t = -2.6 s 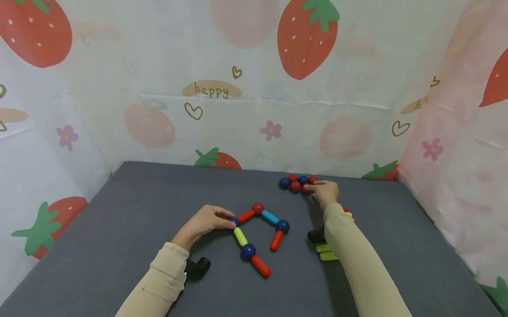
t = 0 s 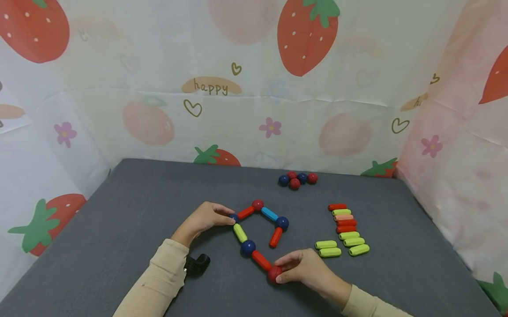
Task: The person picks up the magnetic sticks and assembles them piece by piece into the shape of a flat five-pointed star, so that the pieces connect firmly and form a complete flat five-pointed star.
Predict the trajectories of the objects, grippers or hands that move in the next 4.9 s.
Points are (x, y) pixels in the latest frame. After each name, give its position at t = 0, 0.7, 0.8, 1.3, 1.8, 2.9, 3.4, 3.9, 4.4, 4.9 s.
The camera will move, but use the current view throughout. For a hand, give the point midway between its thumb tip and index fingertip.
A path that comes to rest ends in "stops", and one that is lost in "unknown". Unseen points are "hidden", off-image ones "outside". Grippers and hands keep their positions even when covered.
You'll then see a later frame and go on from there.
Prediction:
red magnetic ball: (275, 275) (277, 269) (277, 269) (277, 269) (277, 269) (277, 267) (277, 261) (277, 257) stops
right hand: (271, 264) (281, 226) (282, 219) (279, 218) (281, 217) (274, 256) (274, 250) (273, 246) (282, 221) (281, 217)

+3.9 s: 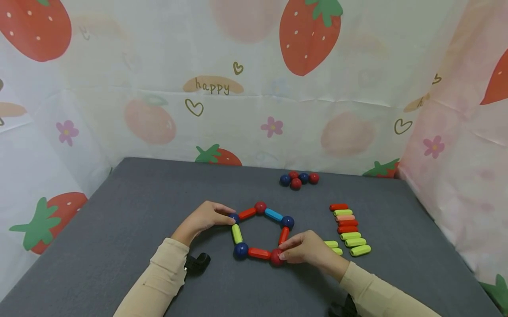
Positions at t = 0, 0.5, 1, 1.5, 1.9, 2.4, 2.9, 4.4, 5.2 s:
yellow-green magnetic stick: (331, 245) (331, 245) (331, 245) (331, 245) (331, 245) (331, 245) (331, 245) (328, 245) (317, 235)
right hand: (274, 246) (283, 221) (282, 217) (281, 218) (281, 218) (281, 219) (283, 215) (315, 234) (305, 229)

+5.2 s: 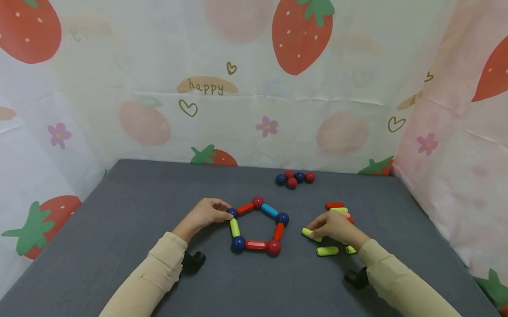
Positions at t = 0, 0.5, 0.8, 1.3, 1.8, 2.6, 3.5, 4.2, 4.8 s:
red magnetic ball: (274, 247) (274, 247) (274, 247) (274, 247) (274, 247) (262, 243) stops
yellow-green magnetic stick: (312, 234) (296, 234) (290, 240) (297, 230) (296, 228) (292, 230) stops
yellow-green magnetic stick: (327, 251) (327, 251) (327, 251) (327, 251) (327, 251) (327, 251) (319, 252) (288, 248) (278, 247)
right hand: (301, 228) (288, 227) (283, 232) (289, 224) (288, 222) (312, 236) (313, 248) (286, 245) (277, 244)

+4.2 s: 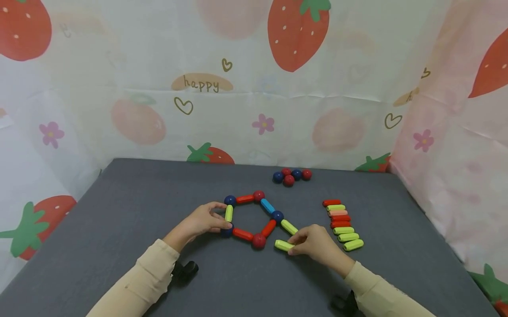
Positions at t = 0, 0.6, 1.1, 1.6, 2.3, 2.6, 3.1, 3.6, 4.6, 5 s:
red magnetic ball: (259, 241) (259, 241) (257, 240) (252, 240) (244, 235) (242, 235) (241, 234) (238, 231) stops
yellow-green magnetic stick: (289, 227) (289, 227) (289, 229) (286, 232) (280, 240) (278, 242) (276, 245) (272, 248) (271, 248) (267, 246)
yellow-green magnetic stick: (285, 247) (275, 246) (274, 247) (268, 248) (255, 247) (251, 248) (250, 247) (244, 248) stops
left hand: (228, 212) (229, 212) (227, 214) (225, 216) (225, 205) (227, 203) (226, 207) (233, 214) (237, 231) (238, 231)
right hand: (283, 243) (274, 242) (277, 213) (272, 213) (271, 217) (271, 220) (272, 222) (270, 225) (266, 240) (262, 239)

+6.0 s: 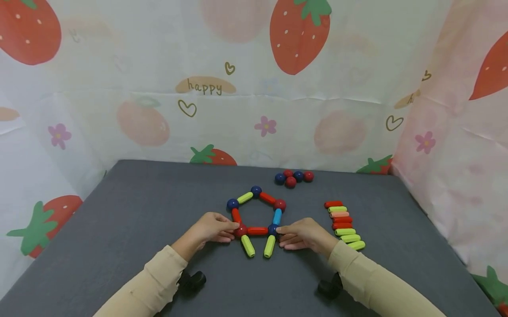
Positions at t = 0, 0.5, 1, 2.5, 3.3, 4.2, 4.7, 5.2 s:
red magnetic ball: (291, 182) (291, 182) (290, 183) (286, 204) (273, 240) (261, 257) (259, 259) (262, 265)
right hand: (272, 228) (285, 195) (290, 179) (283, 198) (270, 230) (255, 250) (254, 252) (256, 257)

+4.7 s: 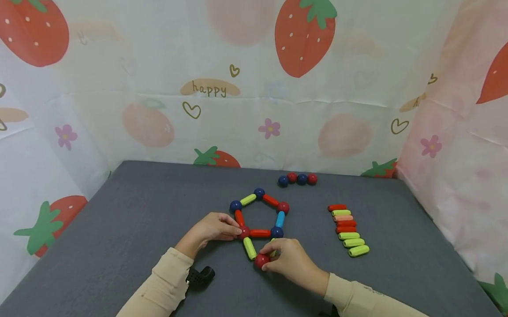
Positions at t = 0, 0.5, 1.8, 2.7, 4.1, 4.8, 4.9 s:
left hand: (239, 225) (239, 225) (245, 238) (248, 236) stops
right hand: (257, 255) (259, 259) (267, 257) (258, 252) (266, 239) stops

